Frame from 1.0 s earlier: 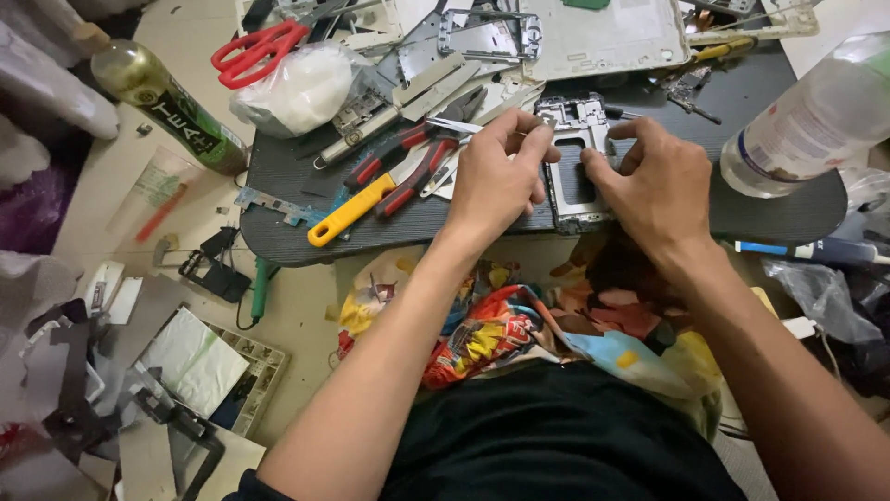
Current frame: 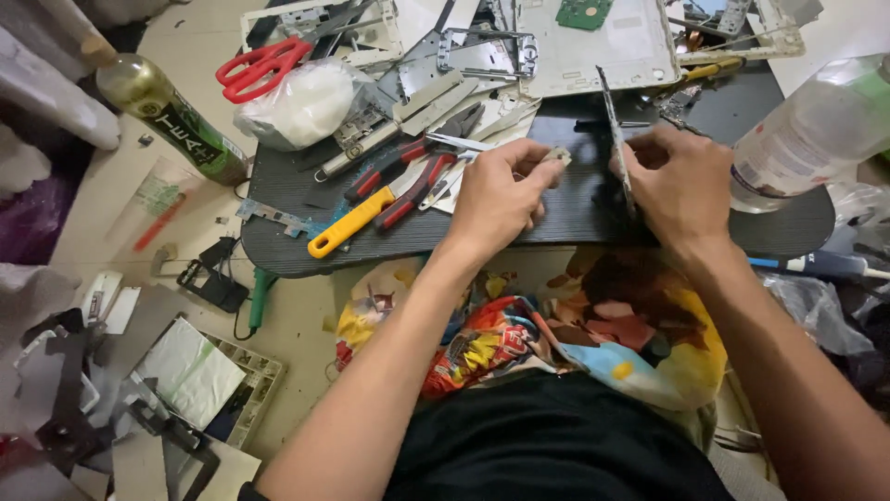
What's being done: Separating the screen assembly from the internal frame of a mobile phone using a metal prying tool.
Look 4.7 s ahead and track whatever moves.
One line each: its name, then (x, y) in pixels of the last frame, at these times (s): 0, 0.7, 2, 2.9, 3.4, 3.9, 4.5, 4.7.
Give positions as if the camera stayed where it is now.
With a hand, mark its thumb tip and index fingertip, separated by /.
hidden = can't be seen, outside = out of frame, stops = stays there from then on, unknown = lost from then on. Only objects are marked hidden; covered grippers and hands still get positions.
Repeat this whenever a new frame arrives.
metal phone frame with screen: (616, 142) (598, 153) (600, 152) (604, 148) (592, 142) (584, 142) stops
small metal prying tool: (558, 156) (576, 170) (583, 182) (579, 188) (575, 171) (569, 174) (562, 175) (570, 182)
left hand: (559, 164)/(562, 173) (582, 176)/(584, 172) (580, 194)/(583, 196) (583, 197)/(578, 205) (576, 178)/(583, 183) (566, 176)/(574, 184) (564, 178)/(566, 185) (566, 185)/(566, 195)
right hand: (622, 141)/(624, 145) (607, 149)/(613, 148) (604, 147)/(618, 143) (609, 145)/(618, 143) (594, 162)/(606, 134) (569, 199)/(600, 184) (582, 211)/(603, 183) (575, 203)/(601, 181)

